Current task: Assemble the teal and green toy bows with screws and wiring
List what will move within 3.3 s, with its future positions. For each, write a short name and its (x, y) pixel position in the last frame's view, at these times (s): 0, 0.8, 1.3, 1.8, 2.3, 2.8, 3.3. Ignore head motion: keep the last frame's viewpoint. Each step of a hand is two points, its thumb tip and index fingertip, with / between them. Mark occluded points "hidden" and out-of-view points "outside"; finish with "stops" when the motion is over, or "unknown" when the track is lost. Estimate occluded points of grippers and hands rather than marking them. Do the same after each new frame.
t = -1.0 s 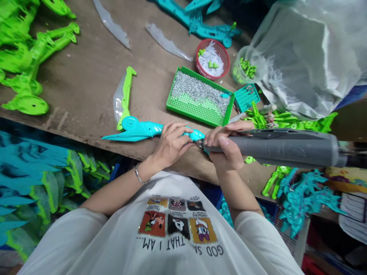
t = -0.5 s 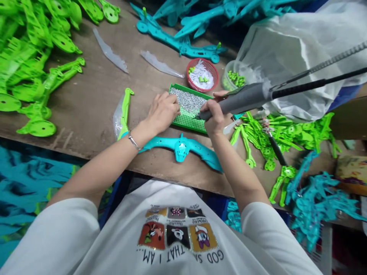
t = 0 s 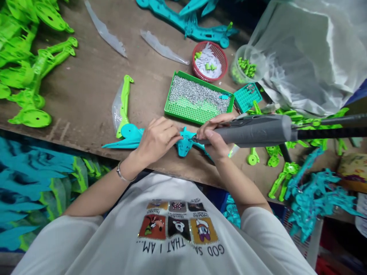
grey electric screwdriver: (248, 132) (262, 139) (240, 153) (232, 141) (261, 141) (256, 136) (228, 124)
left hand: (183, 137)/(177, 137) (189, 143)/(186, 147) (185, 146)/(181, 147) (185, 144)/(181, 146) (186, 146)/(183, 144) (185, 146)/(185, 143) (181, 143)/(180, 144)
right hand: (205, 131)/(214, 123) (209, 138)/(218, 129) (200, 152)/(209, 142) (192, 148)/(198, 138) (208, 142)/(215, 129) (201, 138)/(209, 126) (191, 126)/(198, 120)

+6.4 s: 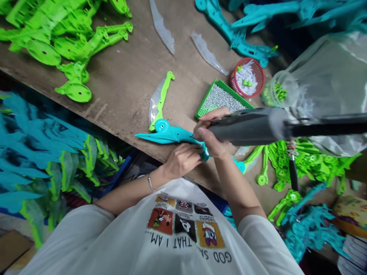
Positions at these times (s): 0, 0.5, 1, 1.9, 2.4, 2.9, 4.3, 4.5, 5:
grey electric screwdriver: (244, 127) (296, 162) (289, 159) (227, 120) (222, 124) (285, 115) (207, 108) (185, 96) (306, 123)
teal and green toy bow: (201, 147) (199, 150) (198, 149) (200, 146) (201, 146) (208, 147) (194, 141) (195, 141) (209, 148)
left hand: (204, 158)/(199, 160) (190, 144)/(184, 148) (189, 144)/(184, 147) (161, 140)/(147, 125) (161, 140)/(149, 127) (161, 139)/(150, 126) (167, 143)/(152, 120) (165, 142)/(153, 121) (164, 140)/(156, 120)
right hand: (205, 129)/(212, 118) (217, 150)/(226, 138) (209, 148)/(219, 135) (182, 125)/(186, 114) (177, 123)/(182, 122) (223, 108)/(225, 103) (169, 111)/(176, 103) (148, 114)/(159, 116) (239, 113)/(237, 105)

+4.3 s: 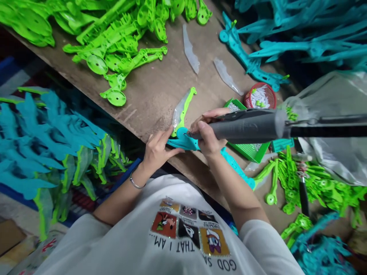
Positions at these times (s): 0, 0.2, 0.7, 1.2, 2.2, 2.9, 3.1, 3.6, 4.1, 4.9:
grey electric screwdriver: (241, 126) (224, 115) (319, 145) (328, 167) stops
teal and green toy bow: (209, 151) (210, 152) (223, 159) (219, 158) (192, 190) (192, 189) (194, 195) (202, 202) (205, 202) (201, 176)
small hammer with wrapped head and black handle: (303, 185) (303, 185) (303, 185) (303, 185) (281, 247) (264, 229) (287, 237) (226, 194) (204, 161) (283, 194)
left hand: (184, 150)/(173, 128) (182, 149)/(173, 129) (182, 147)/(179, 128) (216, 171)/(233, 149) (189, 200)/(205, 184) (189, 197)/(205, 183) (194, 204)/(211, 190) (200, 213)/(217, 205) (196, 215)/(219, 205) (196, 184)/(218, 175)
right hand: (200, 123)/(205, 117) (181, 124)/(187, 126) (262, 132)/(258, 124) (279, 171)/(299, 165) (272, 248)/(274, 234) (262, 232)/(263, 219) (277, 232)/(278, 218) (223, 195)/(220, 178) (207, 162)/(201, 146) (280, 194)/(278, 189)

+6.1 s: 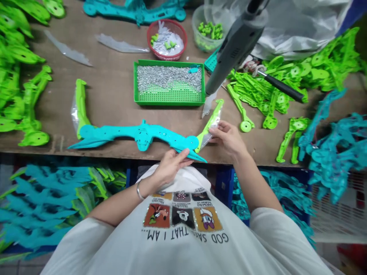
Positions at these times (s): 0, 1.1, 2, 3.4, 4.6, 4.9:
teal and green toy bow: (144, 135) (153, 125) (156, 137) (162, 132) stops
left hand: (190, 148)/(190, 150) (146, 139)/(144, 138) (107, 134)/(116, 132) (161, 143)/(153, 120) (168, 147)/(163, 121) (168, 147)/(163, 121)
right hand: (208, 128)/(211, 124) (205, 120)/(215, 117) (75, 115)/(80, 119) unknown

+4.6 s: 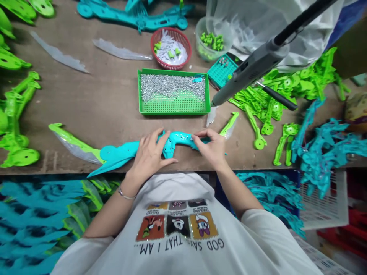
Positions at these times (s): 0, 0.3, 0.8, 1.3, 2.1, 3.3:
teal and green toy bow: (169, 143) (169, 143) (168, 143) (167, 135) (164, 136) (177, 155)
left hand: (174, 157)/(170, 131) (175, 157)/(171, 132) (172, 155)/(171, 132) (173, 145)/(167, 118) (103, 150)/(103, 141) (182, 160)/(179, 151)
right hand: (194, 136)/(195, 137) (195, 136)/(195, 139) (191, 140)/(191, 141) (214, 144)/(216, 141) (213, 145)/(216, 142) (198, 158)/(197, 151)

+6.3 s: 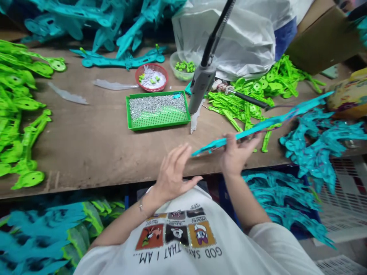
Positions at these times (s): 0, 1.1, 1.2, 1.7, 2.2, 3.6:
teal bow half shell with wiring: (267, 125) (169, 148) stops
left hand: (199, 176)/(192, 149) (156, 157)/(156, 142) (154, 157)/(155, 143) (153, 156)/(156, 145) stops
right hand: (229, 135)/(263, 126) (202, 79)/(199, 79) (201, 79)/(199, 78) (198, 85)/(195, 86) (205, 90)/(203, 88) (209, 105)/(206, 103)

